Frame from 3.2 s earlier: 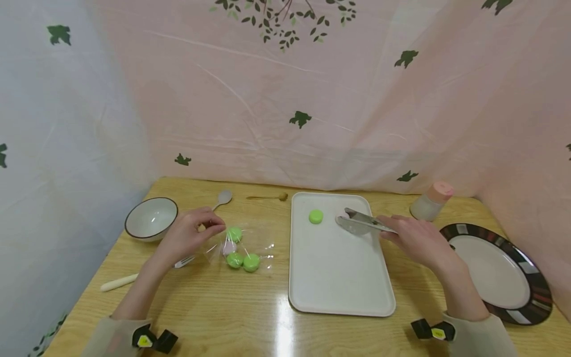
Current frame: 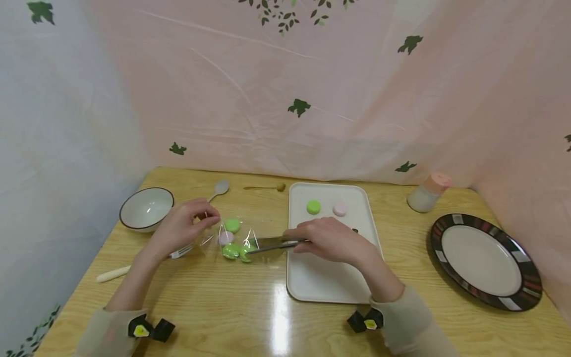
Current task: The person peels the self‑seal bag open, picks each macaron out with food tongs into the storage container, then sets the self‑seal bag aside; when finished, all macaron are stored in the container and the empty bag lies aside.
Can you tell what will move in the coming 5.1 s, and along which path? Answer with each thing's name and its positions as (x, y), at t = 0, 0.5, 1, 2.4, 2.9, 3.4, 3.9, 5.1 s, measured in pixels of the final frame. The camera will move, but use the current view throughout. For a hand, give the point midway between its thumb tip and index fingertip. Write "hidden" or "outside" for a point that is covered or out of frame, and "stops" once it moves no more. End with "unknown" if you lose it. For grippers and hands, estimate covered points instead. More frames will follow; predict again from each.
metal food tongs: (284, 243) (283, 244) (284, 243) (339, 224) (352, 229) stops
green macaron: (248, 252) (247, 253) (249, 251) (304, 222) (316, 230) stops
right hand: (291, 247) (289, 249) (291, 247) (345, 228) (357, 234) stops

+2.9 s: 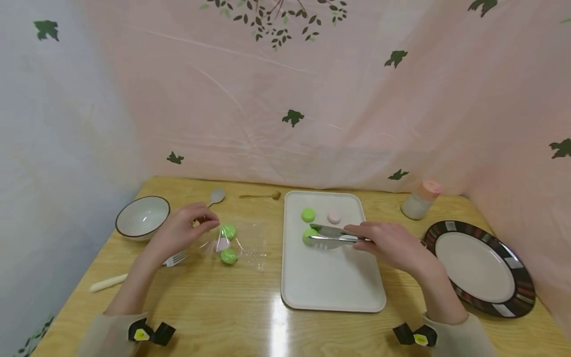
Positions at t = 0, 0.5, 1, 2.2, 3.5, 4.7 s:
metal food tongs: (345, 235) (344, 237) (343, 237) (343, 237) (298, 232) (269, 232)
right hand: (350, 240) (347, 242) (347, 242) (348, 242) (305, 238) (273, 236)

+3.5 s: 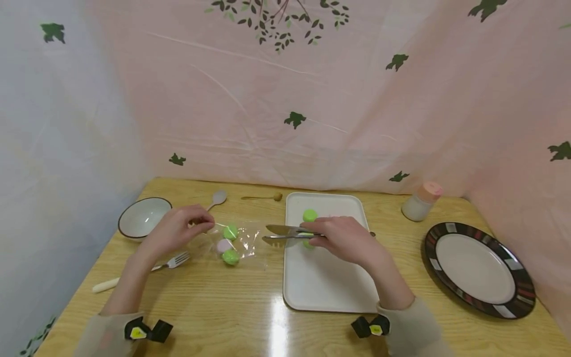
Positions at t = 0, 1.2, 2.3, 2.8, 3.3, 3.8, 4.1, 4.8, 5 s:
metal food tongs: (301, 233) (272, 233) (268, 231) (271, 231) (270, 231) (271, 231) (272, 232) (272, 231) (277, 232)
green macaron: (230, 232) (230, 232) (232, 229) (236, 231) (236, 231) (239, 231) (240, 232) (239, 233) (244, 234)
right hand: (307, 239) (275, 237) (271, 234) (275, 236) (273, 235) (274, 235) (275, 235) (275, 236) (283, 239)

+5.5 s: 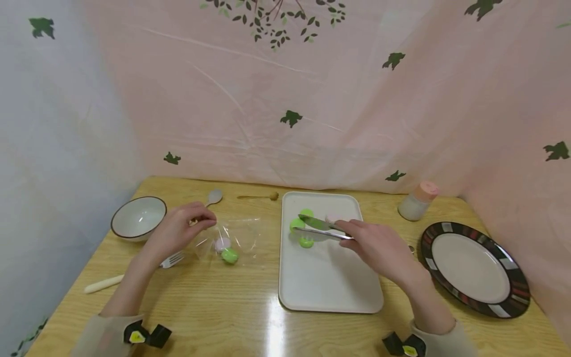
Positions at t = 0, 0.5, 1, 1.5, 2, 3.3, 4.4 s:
metal food tongs: (332, 229) (369, 241) (368, 243) (368, 243) (368, 244) (335, 233) (270, 245)
green macaron: (297, 225) (333, 234) stops
right hand: (337, 237) (376, 249) (375, 252) (374, 251) (375, 251) (342, 240) (279, 251)

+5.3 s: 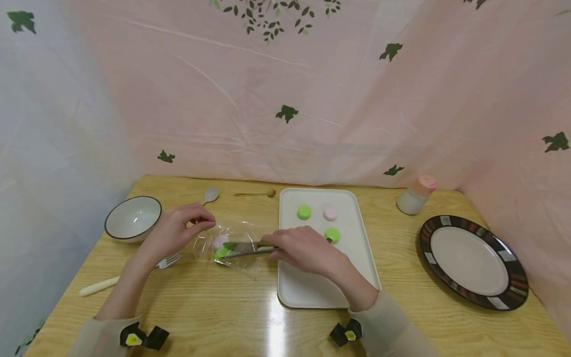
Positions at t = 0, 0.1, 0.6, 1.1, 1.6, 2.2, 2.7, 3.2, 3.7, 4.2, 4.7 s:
metal food tongs: (259, 248) (259, 248) (269, 244) (265, 246) (265, 246) (307, 230) (349, 247) (344, 259) (343, 260) (343, 260) (346, 256)
green macaron: (223, 254) (224, 254) (234, 247) (233, 250) (234, 249) (271, 229) (312, 244) (305, 262) stops
right hand: (271, 255) (271, 254) (276, 248) (275, 251) (275, 251) (311, 238) (357, 254) (351, 265) (350, 266) (350, 266) (353, 261)

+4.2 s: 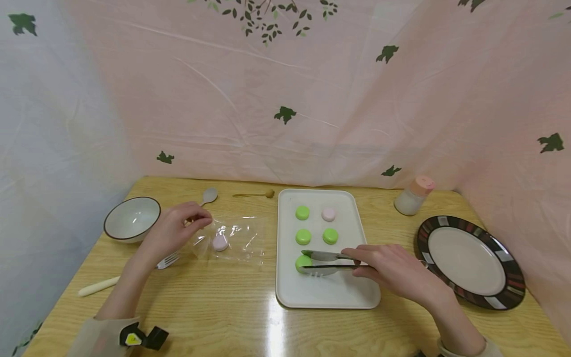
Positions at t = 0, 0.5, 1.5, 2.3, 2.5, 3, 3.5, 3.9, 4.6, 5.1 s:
metal food tongs: (341, 260) (344, 256) (284, 232) (261, 236) stops
right hand: (348, 266) (351, 261) (290, 239) (269, 243) stops

